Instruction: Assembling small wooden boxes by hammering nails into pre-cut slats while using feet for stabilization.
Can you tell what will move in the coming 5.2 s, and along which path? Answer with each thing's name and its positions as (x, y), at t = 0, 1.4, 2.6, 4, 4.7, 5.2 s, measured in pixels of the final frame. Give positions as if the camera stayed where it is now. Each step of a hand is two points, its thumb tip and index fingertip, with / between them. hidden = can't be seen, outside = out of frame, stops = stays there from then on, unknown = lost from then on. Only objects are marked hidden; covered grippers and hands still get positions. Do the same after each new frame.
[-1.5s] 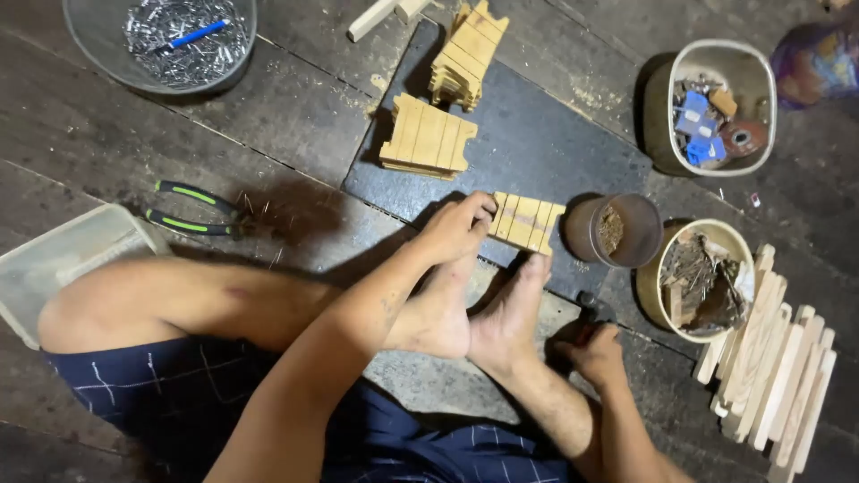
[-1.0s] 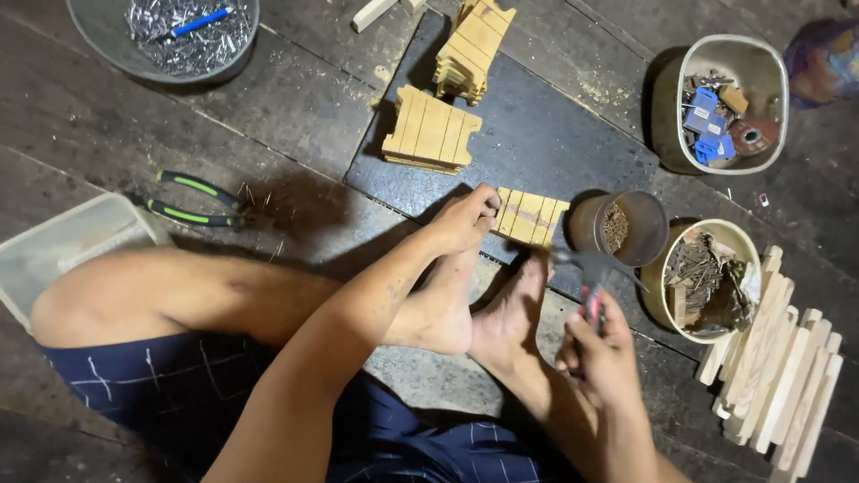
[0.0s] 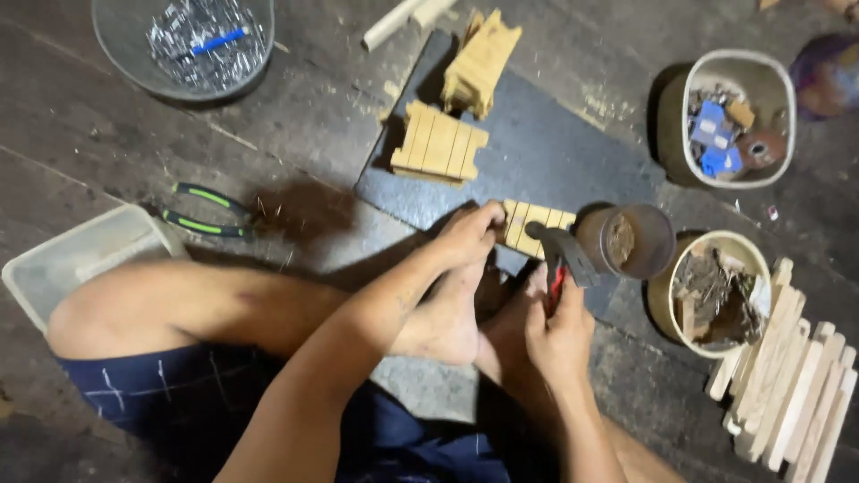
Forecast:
claw hammer with red and black handle: (560, 264) (560, 303) hidden (637, 385) stops
partly assembled small wooden box: (534, 228) (533, 235) (502, 233) (520, 253) (525, 258) (529, 259)
grooved wooden panel: (439, 142) (439, 142) (434, 149) (519, 250) (525, 255) (528, 257)
left hand: (494, 235)/(499, 222) (492, 240)/(500, 218) (428, 198)/(466, 125) (503, 272)/(534, 232) (509, 278)/(540, 236) (512, 281)/(541, 239)
right hand: (536, 298)/(560, 271) (551, 342)/(561, 310) (502, 272)/(525, 212) (620, 248)/(615, 232) (598, 275)/(602, 265) (538, 276)/(562, 281)

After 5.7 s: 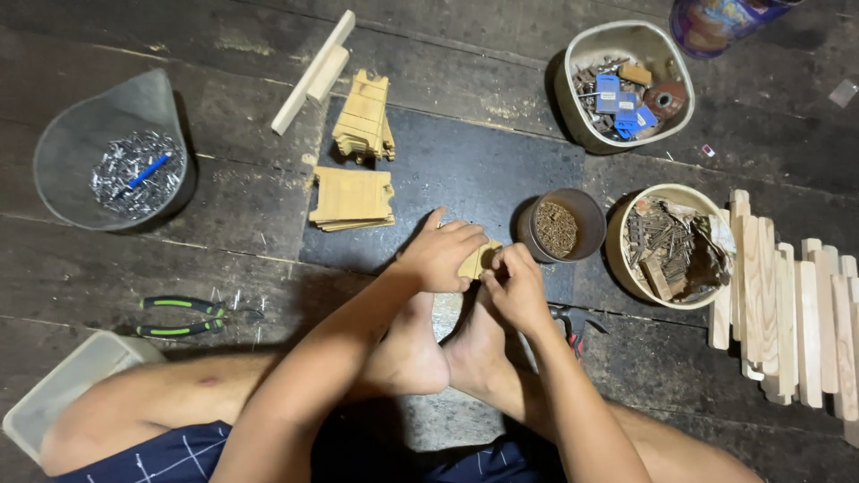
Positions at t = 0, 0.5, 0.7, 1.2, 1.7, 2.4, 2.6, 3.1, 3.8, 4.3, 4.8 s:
claw hammer with red and black handle: (572, 333) (577, 333) (575, 331) (567, 318) (521, 308) (516, 297) (512, 298) (513, 296) (524, 296) (524, 301) (565, 324)
partly assembled small wooden box: (475, 263) (480, 262) (478, 262) (477, 263) (478, 264) (478, 262) (477, 261) (476, 262) (481, 259) (478, 253) (461, 226)
left hand: (465, 284)/(483, 239) (469, 285)/(487, 239) (469, 285)/(487, 240) (468, 286)/(485, 241) (467, 288)/(484, 244) (470, 288)/(483, 244) (470, 286)/(484, 244) (470, 286)/(477, 245) (472, 283)/(476, 256) (466, 275)/(479, 237) (474, 264)/(468, 213)
right hand: (480, 276)/(496, 268) (557, 359)/(592, 348) (564, 359)/(578, 358) (554, 348)/(563, 328) (499, 337)/(522, 312) (494, 330)/(515, 304) (492, 330)/(513, 302) (494, 330)/(515, 303) (514, 337)/(525, 308) (518, 342)/(530, 305) (566, 334)/(583, 324)

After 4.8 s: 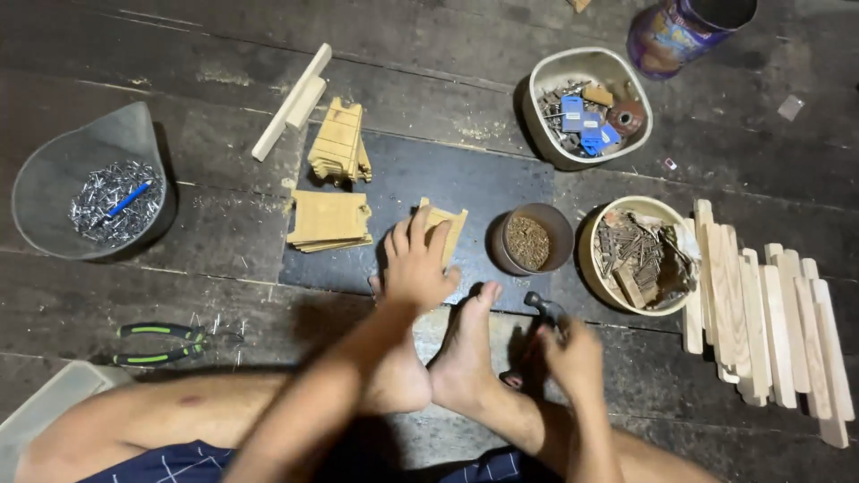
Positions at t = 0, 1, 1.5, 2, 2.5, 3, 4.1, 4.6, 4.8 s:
claw hammer with red and black handle: (544, 325) (514, 319) stops
partly assembled small wooden box: (440, 232) (438, 251) (447, 257) (442, 257) (454, 256) (457, 257) (460, 257) (464, 247) (463, 245)
left hand: (455, 269)/(446, 220) (416, 277)/(433, 226) (414, 274)/(433, 230) (411, 281)/(428, 234) (435, 278)/(440, 246) (436, 281)/(434, 258) (434, 281)/(449, 251) (445, 281)/(444, 252) (444, 278)/(444, 252)
right hand: (545, 334)/(562, 324) (530, 236)/(531, 223) (533, 229)/(537, 219) (546, 234)/(549, 225) (554, 225)/(558, 214) (505, 258)/(505, 250) (466, 272)/(472, 269) (452, 276)/(456, 265) (454, 276)/(456, 265)

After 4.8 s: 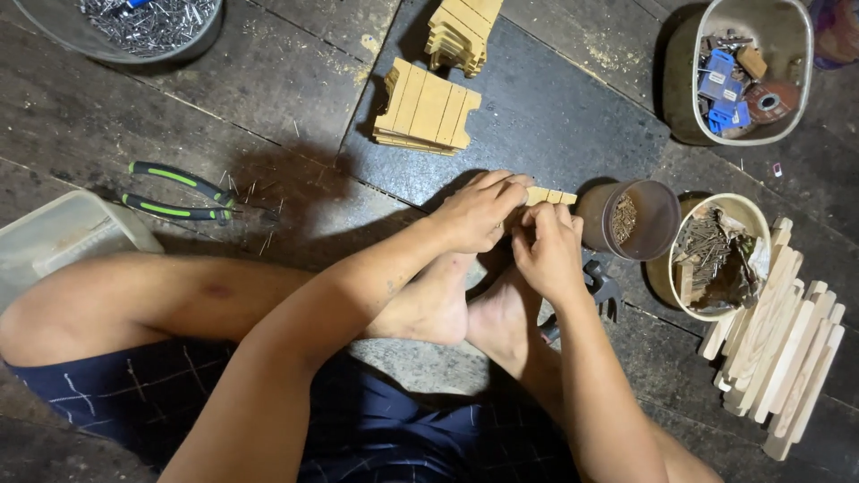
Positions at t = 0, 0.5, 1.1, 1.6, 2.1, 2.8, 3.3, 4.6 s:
claw hammer with red and black handle: (592, 295) (592, 295) (620, 302) (550, 261) (549, 255) (551, 261) (556, 274) (572, 324)
partly assembled small wooden box: (541, 203) (537, 220) (542, 225) (538, 220) (538, 214) (538, 212) (537, 210) (513, 194)
left hand: (501, 230)/(517, 203) (503, 235)/(518, 208) (502, 240)/(522, 206) (498, 235)/(515, 205) (490, 231)/(524, 191) (483, 232)/(522, 187) (498, 219)/(542, 190) (475, 203)/(485, 177)
right hand: (515, 232)/(527, 224) (567, 256)/(578, 256) (607, 325)/(612, 314) (539, 304)/(562, 272) (532, 304)/(549, 288) (529, 299)/(555, 279) (541, 318)/(552, 294) (591, 227)/(586, 213)

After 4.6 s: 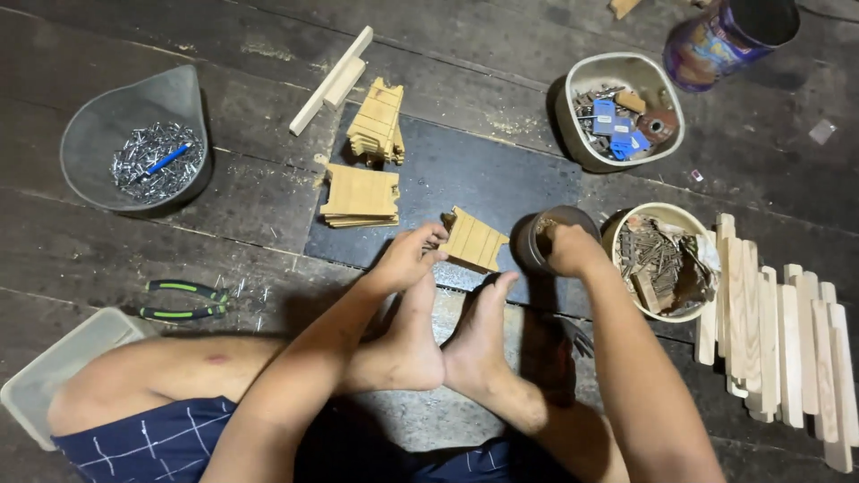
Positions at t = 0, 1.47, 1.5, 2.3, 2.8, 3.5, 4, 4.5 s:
left hand: (445, 256)/(446, 234) (451, 261)/(441, 265) (450, 261)/(441, 265) (455, 261)/(440, 261) (455, 262)/(441, 260) (456, 263)/(440, 258) (457, 261)/(442, 259) (454, 270)/(449, 266)
right hand: (556, 256)/(550, 247) (480, 252)/(491, 255) (477, 252)/(488, 256) (474, 255)/(478, 267) (474, 258)/(478, 267) (472, 255)/(477, 266) (465, 255)/(477, 265) (543, 352)/(591, 347)

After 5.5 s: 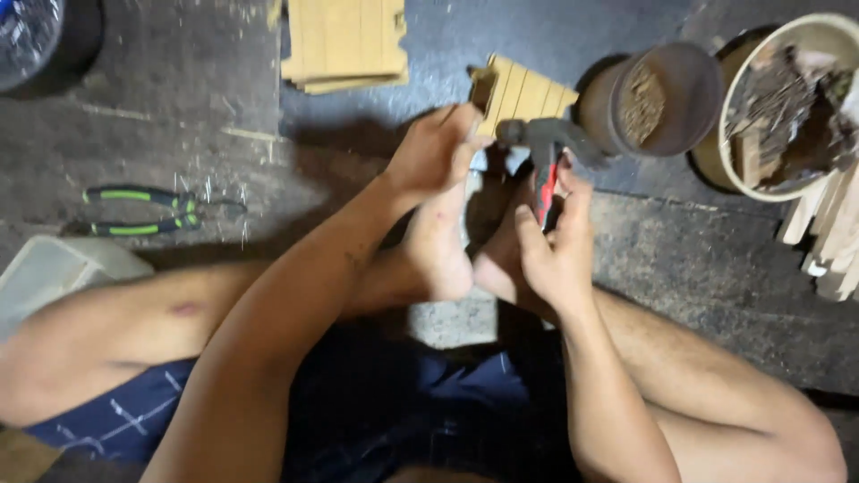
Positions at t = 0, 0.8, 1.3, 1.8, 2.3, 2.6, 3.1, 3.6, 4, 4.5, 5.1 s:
claw hammer with red and black handle: (548, 164) (572, 191) (531, 174) (658, 213) (625, 232) (599, 229) (591, 240) stops
partly assembled small wooden box: (523, 101) (506, 107) (510, 104) (511, 112) (520, 111) (512, 111) (513, 99) (533, 82) (522, 104) (531, 108) (540, 106)
left hand: (482, 145)/(468, 137) (470, 149)/(461, 142) (473, 153)/(459, 140) (476, 145)/(465, 136) (478, 144)/(471, 132) (485, 147)/(480, 107) (487, 112)/(494, 58) (539, 125)/(556, 56) (526, 154)/(544, 44) (514, 149)/(540, 68) (513, 150)/(542, 71)
right hand: (531, 210)/(566, 172) (526, 220)/(572, 197) (504, 214)/(534, 186) (594, 234)/(705, 205) (614, 251)/(628, 234) (591, 238)/(608, 229) (619, 103)/(614, 99) (643, 91)/(648, 84) (605, 125)/(602, 117) (533, 144)/(547, 129) (535, 146)/(547, 136)

